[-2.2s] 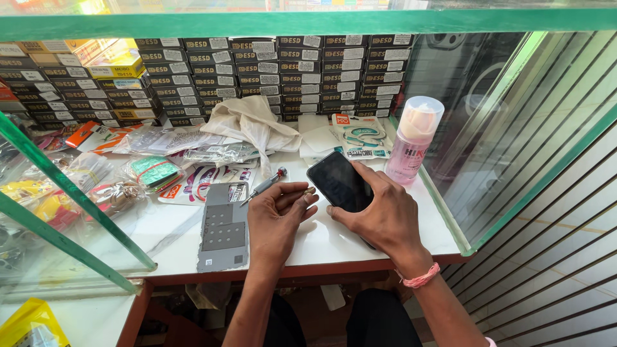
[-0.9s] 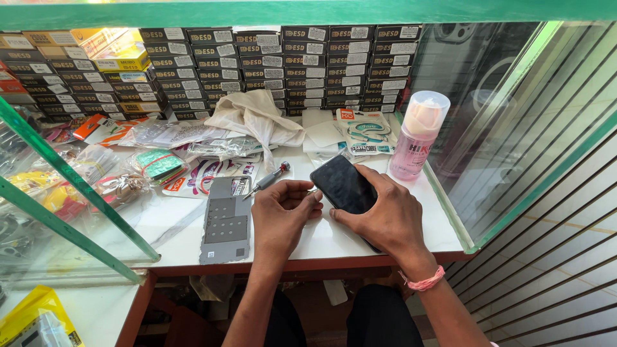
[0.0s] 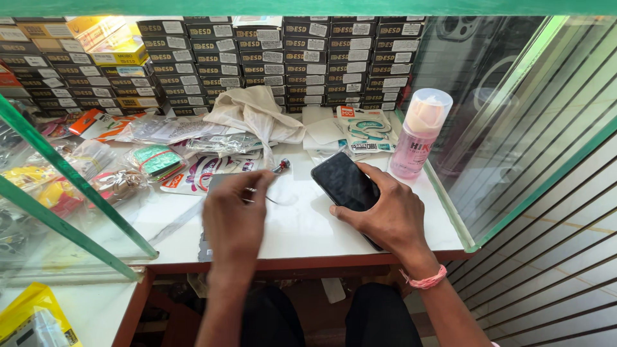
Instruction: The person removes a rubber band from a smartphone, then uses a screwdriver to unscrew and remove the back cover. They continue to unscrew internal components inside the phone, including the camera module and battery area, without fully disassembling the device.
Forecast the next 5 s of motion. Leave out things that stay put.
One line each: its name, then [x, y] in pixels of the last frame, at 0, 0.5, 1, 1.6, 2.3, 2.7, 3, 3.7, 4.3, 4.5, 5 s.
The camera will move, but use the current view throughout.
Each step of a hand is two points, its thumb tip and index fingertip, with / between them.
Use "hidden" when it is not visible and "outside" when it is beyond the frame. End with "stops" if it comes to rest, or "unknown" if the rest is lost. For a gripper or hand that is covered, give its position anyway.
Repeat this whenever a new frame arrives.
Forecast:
black smartphone: [353, 193] [352, 193] [352, 193] [348, 193] [351, 194] [360, 189] [363, 187] [349, 199] [338, 206] [336, 209] [334, 213]
grey precision screwdriver with red cap: [274, 173] [274, 173] [274, 173] [274, 173] [274, 173] [274, 173] [274, 173] [270, 171] [276, 155] [256, 147] [321, 173]
thin yellow-green rubber band: [273, 200] [258, 192] stops
black SIM card tray: hidden hidden hidden hidden [309, 193] [261, 199] [220, 204] hidden hidden hidden [225, 210]
left hand: [267, 180]/[264, 173] [304, 186]/[301, 173] [313, 179]/[313, 181] [312, 181]/[315, 187] [310, 183]/[308, 187] [277, 191]/[273, 191] [219, 201]/[212, 197] [269, 179]/[259, 173] [279, 161]/[271, 151] [264, 152]/[256, 145] [325, 179]/[313, 168]
right hand: [334, 213]/[358, 165] [333, 213]/[358, 164] [333, 214]/[356, 165] [333, 215]/[352, 165] [333, 217]/[351, 168] [340, 203]/[365, 164] [351, 198]/[365, 161] [349, 179]/[339, 182] [329, 189]/[328, 184] [325, 194]/[325, 187] [339, 172]/[322, 170]

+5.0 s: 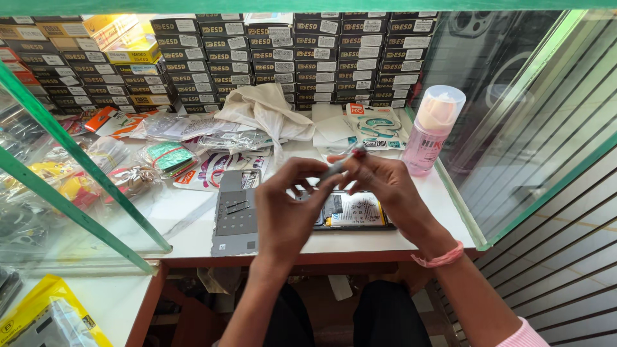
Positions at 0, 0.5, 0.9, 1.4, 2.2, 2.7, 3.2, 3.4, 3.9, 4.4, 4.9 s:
grey precision screwdriver with red cap: [334, 171] [372, 169] [346, 168] [342, 169] [332, 170] stops
left hand: [338, 177]/[326, 166] [341, 234]/[311, 165] [340, 242]/[307, 168] [340, 238]/[308, 177] [339, 239]/[309, 180] stops
right hand: [352, 169]/[335, 167] [375, 163]/[389, 146] [339, 170]/[356, 132] [332, 175]/[347, 134] [309, 169]/[327, 146] [317, 176]/[322, 139] [315, 177]/[315, 141] [315, 176]/[312, 142] [315, 176]/[315, 137] [319, 175]/[320, 135] [336, 175]/[317, 131]

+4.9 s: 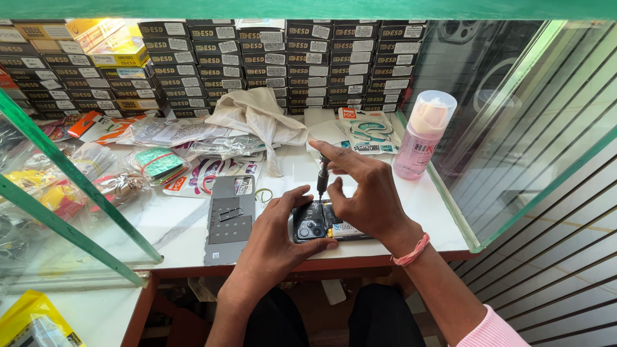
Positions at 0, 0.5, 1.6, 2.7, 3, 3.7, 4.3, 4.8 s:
right hand: [330, 181]/[311, 137] [314, 187]/[316, 138] [325, 184]/[316, 143] [320, 186]/[321, 143] [316, 185]/[321, 143] [320, 184]/[322, 142] stops

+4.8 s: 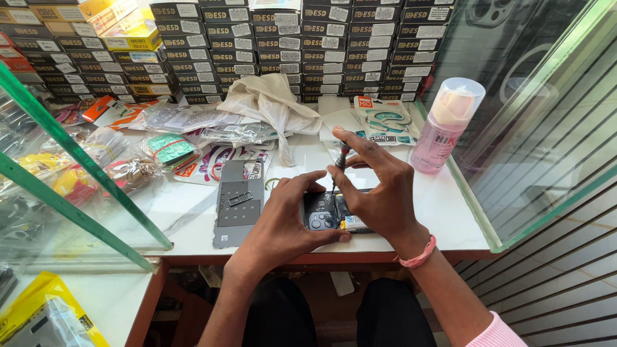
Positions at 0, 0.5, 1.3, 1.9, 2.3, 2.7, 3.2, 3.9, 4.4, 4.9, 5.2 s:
grey precision screwdriver with red cap: [339, 166] [345, 159] [357, 150] [353, 155] [344, 170] [344, 169] [342, 171] [340, 178] stops
left hand: [344, 240]/[323, 171] [343, 239]/[322, 171] [312, 185]/[305, 183] [295, 184]/[296, 168] [332, 240]/[321, 209] stops
right hand: [335, 171]/[339, 129] [335, 164]/[350, 118] [349, 155]/[371, 113] [343, 161]/[362, 118] [332, 178]/[340, 136] [330, 178]/[340, 135] [328, 182]/[337, 136] [322, 187]/[335, 143] [320, 190]/[335, 150] [320, 190]/[325, 152] [325, 188]/[323, 147]

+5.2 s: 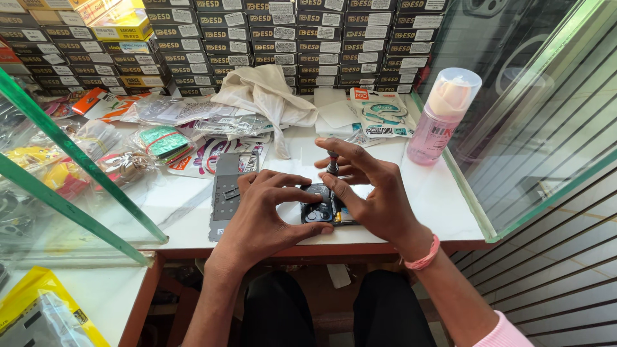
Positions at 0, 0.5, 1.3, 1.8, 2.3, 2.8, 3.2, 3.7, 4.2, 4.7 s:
right hand: [321, 180]/[318, 139] [324, 181]/[330, 134] [345, 181]/[332, 129] [333, 178]/[335, 133] [348, 173]/[336, 128] [349, 177]/[335, 130] [333, 178]/[340, 132] [339, 174]/[337, 132] [337, 178]/[340, 131] [334, 179]/[341, 133]

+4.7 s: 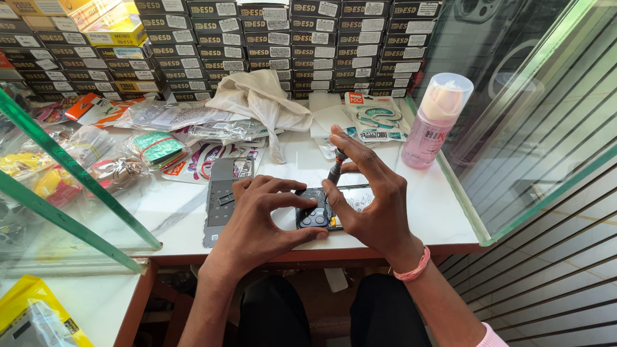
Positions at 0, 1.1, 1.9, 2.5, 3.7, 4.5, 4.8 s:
grey precision screwdriver with red cap: [334, 174] [333, 174] [345, 159] [349, 159] [315, 161] [303, 167] [302, 164]
left hand: [324, 238]/[311, 207] [324, 238]/[313, 207] [302, 201]/[301, 194] [273, 183]/[281, 169] [291, 217]/[302, 208] stops
right hand: [329, 184]/[336, 137] [323, 183]/[330, 134] [332, 170]/[358, 118] [338, 167]/[363, 120] [303, 169]/[314, 121] [279, 173]/[297, 140] [283, 162]/[293, 137]

